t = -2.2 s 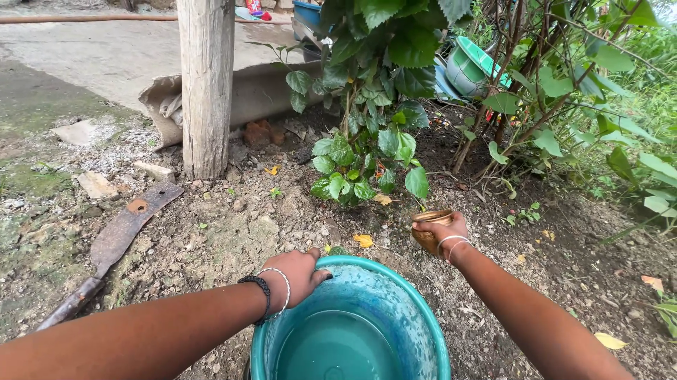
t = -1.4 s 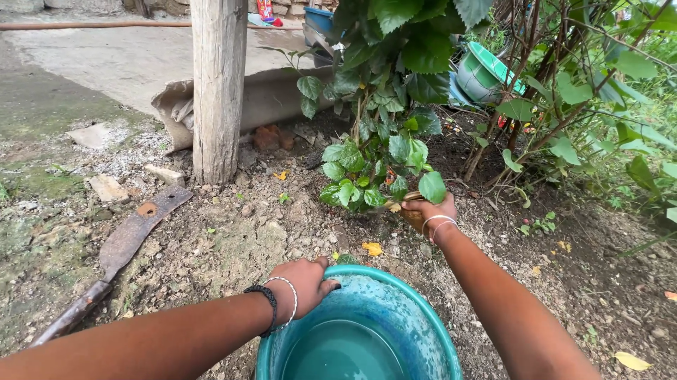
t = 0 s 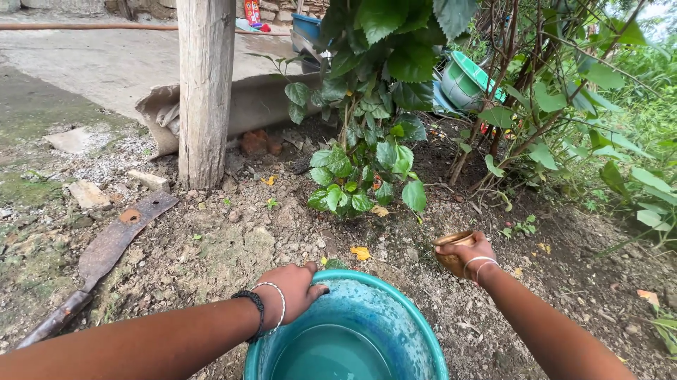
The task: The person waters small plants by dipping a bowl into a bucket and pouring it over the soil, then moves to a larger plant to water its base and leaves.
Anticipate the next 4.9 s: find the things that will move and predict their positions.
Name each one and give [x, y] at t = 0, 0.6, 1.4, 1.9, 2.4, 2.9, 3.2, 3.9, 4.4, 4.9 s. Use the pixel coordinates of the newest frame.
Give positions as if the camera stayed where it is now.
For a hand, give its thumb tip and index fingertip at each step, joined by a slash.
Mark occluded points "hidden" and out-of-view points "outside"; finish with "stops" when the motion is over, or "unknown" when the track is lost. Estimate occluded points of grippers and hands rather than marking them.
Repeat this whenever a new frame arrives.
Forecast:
small brass pot: [455, 253] [400, 202] [433, 253] [422, 221] [453, 270] [405, 212] [448, 251] [392, 212] [455, 259] [395, 223]
right hand: [441, 248]/[461, 231] [389, 189]/[412, 177] [413, 242]/[437, 231] [409, 214]/[430, 199] [431, 264]/[454, 247] [393, 207]/[417, 189] [432, 246]/[451, 232] [380, 204]/[396, 184] [441, 260]/[461, 240] [381, 217]/[401, 201]

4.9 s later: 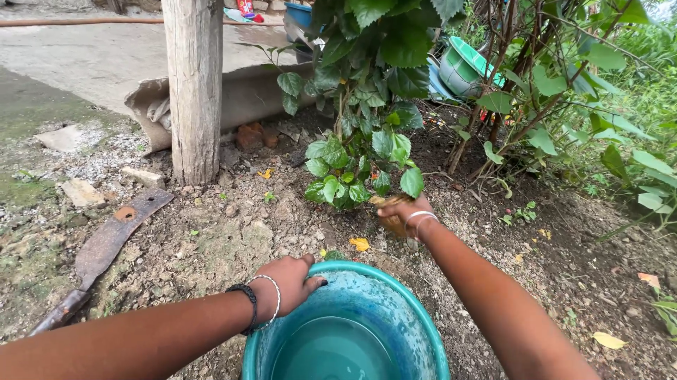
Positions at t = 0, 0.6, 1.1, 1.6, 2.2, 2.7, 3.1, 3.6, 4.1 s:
teal plastic bucket: [346, 337] [346, 337] [347, 334] [344, 333] [343, 327] [342, 321] [341, 319] [343, 308] [347, 324]
small brass pot: [395, 216] [433, 247] [402, 208] [413, 221] [339, 329] [344, 334] [347, 337] [351, 342] [408, 238]
right hand: [380, 212]/[400, 194] [417, 248]/[435, 226] [388, 203]/[411, 186] [399, 216]/[422, 201] [349, 366]/[333, 300] [309, 367]/[307, 348] [304, 372]/[296, 358] outside/[338, 321] [412, 260]/[403, 206]

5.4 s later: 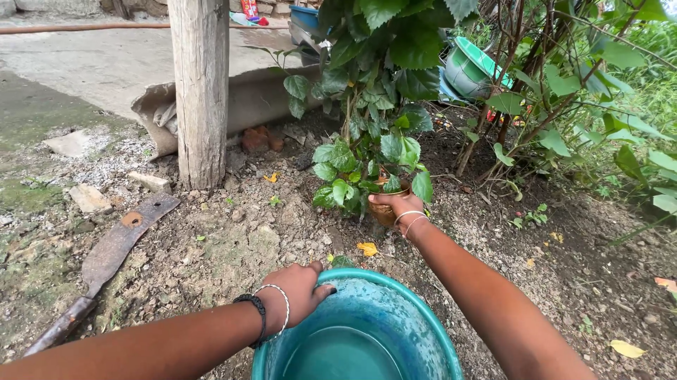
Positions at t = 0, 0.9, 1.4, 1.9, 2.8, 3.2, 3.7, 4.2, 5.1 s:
teal plastic bucket: [355, 341] [355, 341] [357, 344] [358, 346] [357, 352] [357, 349] [356, 349] [357, 350] [357, 369]
small brass pot: [386, 207] [408, 236] [405, 225] [453, 268] [434, 233] [454, 250] [397, 203] [451, 240] [424, 333]
left hand: [331, 289]/[316, 280] [332, 291]/[317, 281] [333, 290]/[319, 280] [332, 290]/[316, 281] [330, 295]/[318, 283] [331, 293]/[317, 282] [329, 295]/[314, 285] [332, 293]/[318, 283] [307, 314]/[299, 294]
right hand: [373, 197]/[385, 189] [392, 235]/[412, 218] [392, 224]/[414, 208] [435, 268]/[456, 249] [420, 234]/[444, 217] [439, 251]/[459, 232] [382, 200]/[399, 182] [438, 238]/[460, 223] [433, 373]/[413, 295]

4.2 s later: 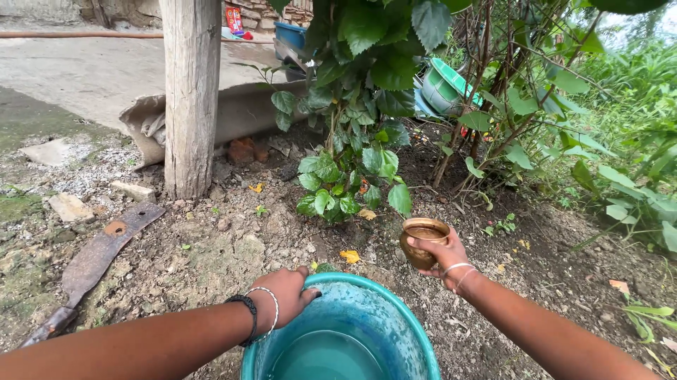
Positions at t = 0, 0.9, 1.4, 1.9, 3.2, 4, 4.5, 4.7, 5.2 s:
teal plastic bucket: [340, 343] [339, 363] [344, 356] [348, 351] outside outside outside outside outside
small brass pot: [424, 243] [398, 321] [396, 315] [448, 358] outside outside outside outside outside
left hand: [317, 291]/[303, 283] [292, 312]/[285, 294] unknown
right hand: [412, 241]/[433, 228] [406, 353]/[389, 289] [399, 326]/[392, 286] [458, 360]/[445, 326] outside outside outside outside outside

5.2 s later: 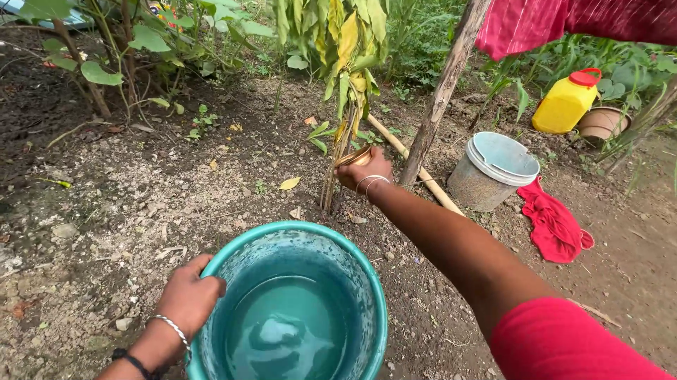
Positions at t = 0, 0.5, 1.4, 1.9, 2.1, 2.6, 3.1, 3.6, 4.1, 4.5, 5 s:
teal plastic bucket: [288, 312] [290, 322] [288, 318] [289, 312] [288, 311] [289, 311] [289, 310] [287, 311] [288, 307] [291, 301] [293, 292]
right hand: [339, 172]/[365, 155] [337, 173]/[361, 156] [345, 167]/[367, 152] [345, 168]/[368, 147] [339, 168]/[368, 149] [348, 168]/[368, 153] [334, 167]/[357, 152] [343, 168]/[372, 152] [331, 163]/[361, 143] [338, 162]/[366, 146] [328, 165]/[361, 146]

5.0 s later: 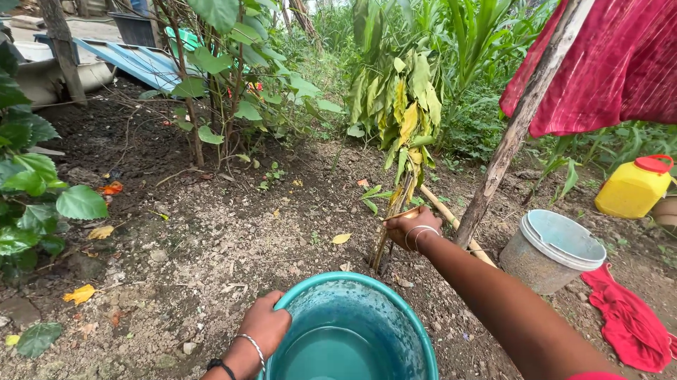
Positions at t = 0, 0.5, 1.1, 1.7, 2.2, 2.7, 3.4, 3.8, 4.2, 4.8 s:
teal plastic bucket: [348, 342] [345, 353] [346, 349] [346, 339] [348, 341] [345, 349] [344, 354] stops
small brass pot: [404, 223] [412, 234] [408, 226] [409, 229] [404, 228] [409, 230] [411, 228] [406, 230] stops
right hand: [387, 224]/[418, 211] [398, 234]/[424, 220] [392, 225]/[415, 216] [394, 227]/[418, 216] [389, 228]/[415, 217] [396, 232]/[415, 220] [394, 228]/[412, 218] [390, 231]/[418, 218] stops

